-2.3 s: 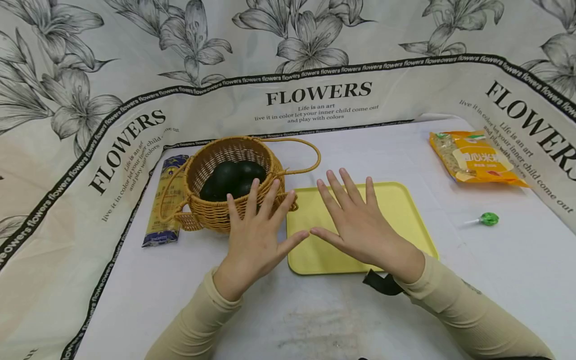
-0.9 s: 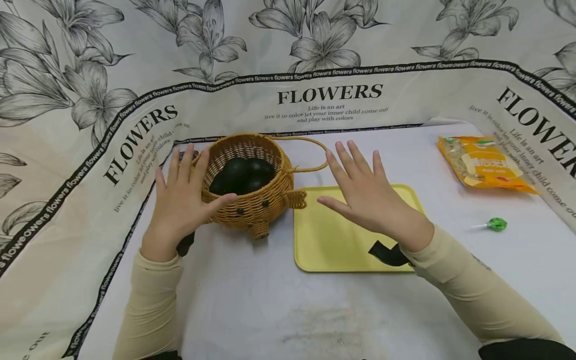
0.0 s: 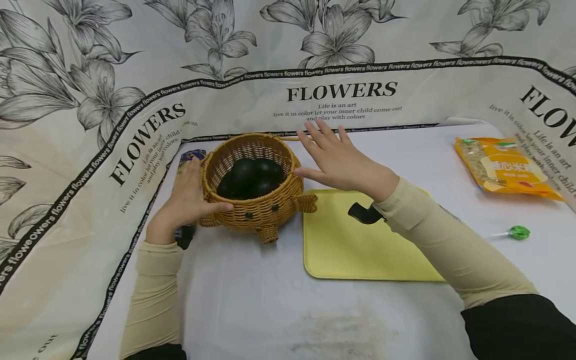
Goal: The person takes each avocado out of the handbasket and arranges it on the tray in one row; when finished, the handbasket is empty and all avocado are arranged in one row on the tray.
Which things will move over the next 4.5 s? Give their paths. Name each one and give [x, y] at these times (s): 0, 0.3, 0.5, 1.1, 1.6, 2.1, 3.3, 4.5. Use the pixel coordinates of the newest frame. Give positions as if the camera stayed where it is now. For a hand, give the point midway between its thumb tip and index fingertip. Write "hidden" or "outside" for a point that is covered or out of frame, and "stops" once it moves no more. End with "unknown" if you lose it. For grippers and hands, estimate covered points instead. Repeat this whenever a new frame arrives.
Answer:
dark green avocado: [244, 171] [244, 171] [244, 171] [244, 171] [244, 171] [238, 178] [240, 161] [376, 169]

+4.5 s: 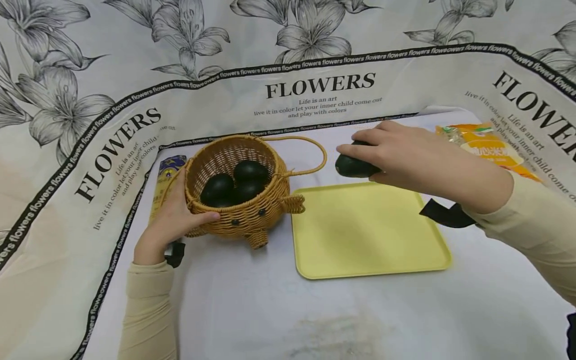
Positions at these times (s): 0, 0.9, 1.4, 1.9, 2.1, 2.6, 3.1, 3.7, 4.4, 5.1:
dark green avocado: [358, 163] [411, 187] [409, 192] [408, 194] [408, 195] [407, 193] stops
right hand: [364, 167] [409, 185] [408, 190] [408, 192] [410, 191] [412, 187] [392, 156] [324, 132] [251, 162] [248, 176]

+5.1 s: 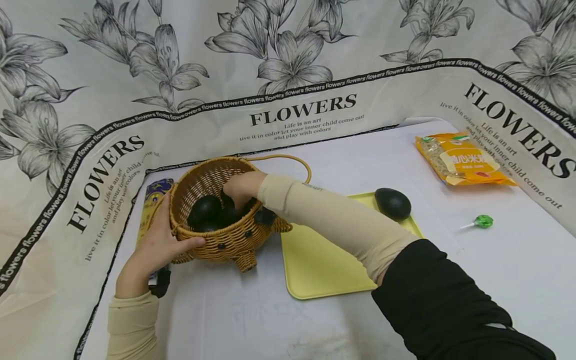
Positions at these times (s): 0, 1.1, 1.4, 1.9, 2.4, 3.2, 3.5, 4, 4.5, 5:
dark green avocado: [238, 200] [233, 199] [233, 197] [233, 204] [236, 193] [241, 168] [276, 153] [341, 158] [366, 202] [370, 219]
right hand: [242, 206] [239, 209] [245, 217] [248, 221] [249, 219] [259, 169] [290, 155] [347, 160] [370, 201] [373, 217]

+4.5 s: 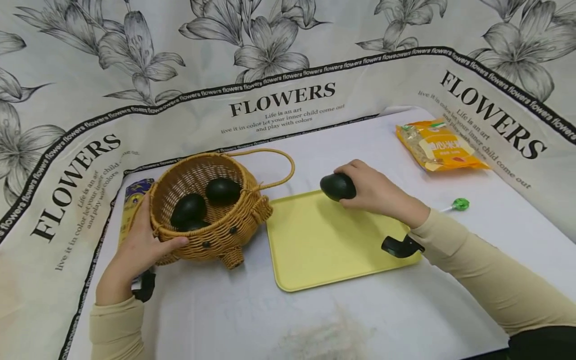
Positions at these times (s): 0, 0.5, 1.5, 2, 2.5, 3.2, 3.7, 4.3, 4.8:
dark green avocado: [339, 186] [344, 203] stops
right hand: [345, 187] [350, 203] [346, 201] [319, 169] [248, 128] [190, 159] [187, 171] [185, 200] [186, 196]

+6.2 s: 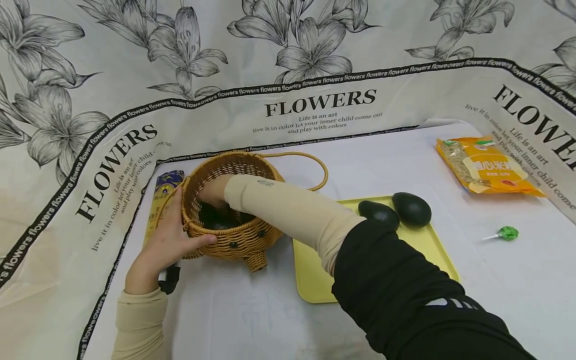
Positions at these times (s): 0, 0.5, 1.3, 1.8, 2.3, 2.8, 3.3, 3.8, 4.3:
dark green avocado: [214, 212] [214, 207] [246, 151] [330, 157] [357, 192] [346, 210] [338, 217] [331, 218] [332, 217]
right hand: [223, 210] [221, 206] [256, 155] [334, 156] [356, 186] [344, 205] [337, 212] [332, 211] [334, 204]

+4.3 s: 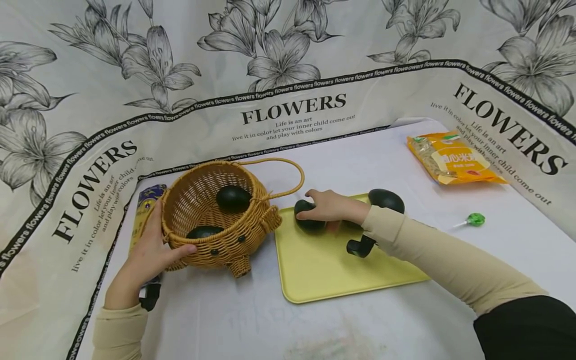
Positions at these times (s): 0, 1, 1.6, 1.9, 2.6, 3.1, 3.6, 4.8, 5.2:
right hand: [310, 204] [294, 150] [264, 155] [253, 160] [228, 184] [219, 206] [216, 196] [223, 194] [237, 202]

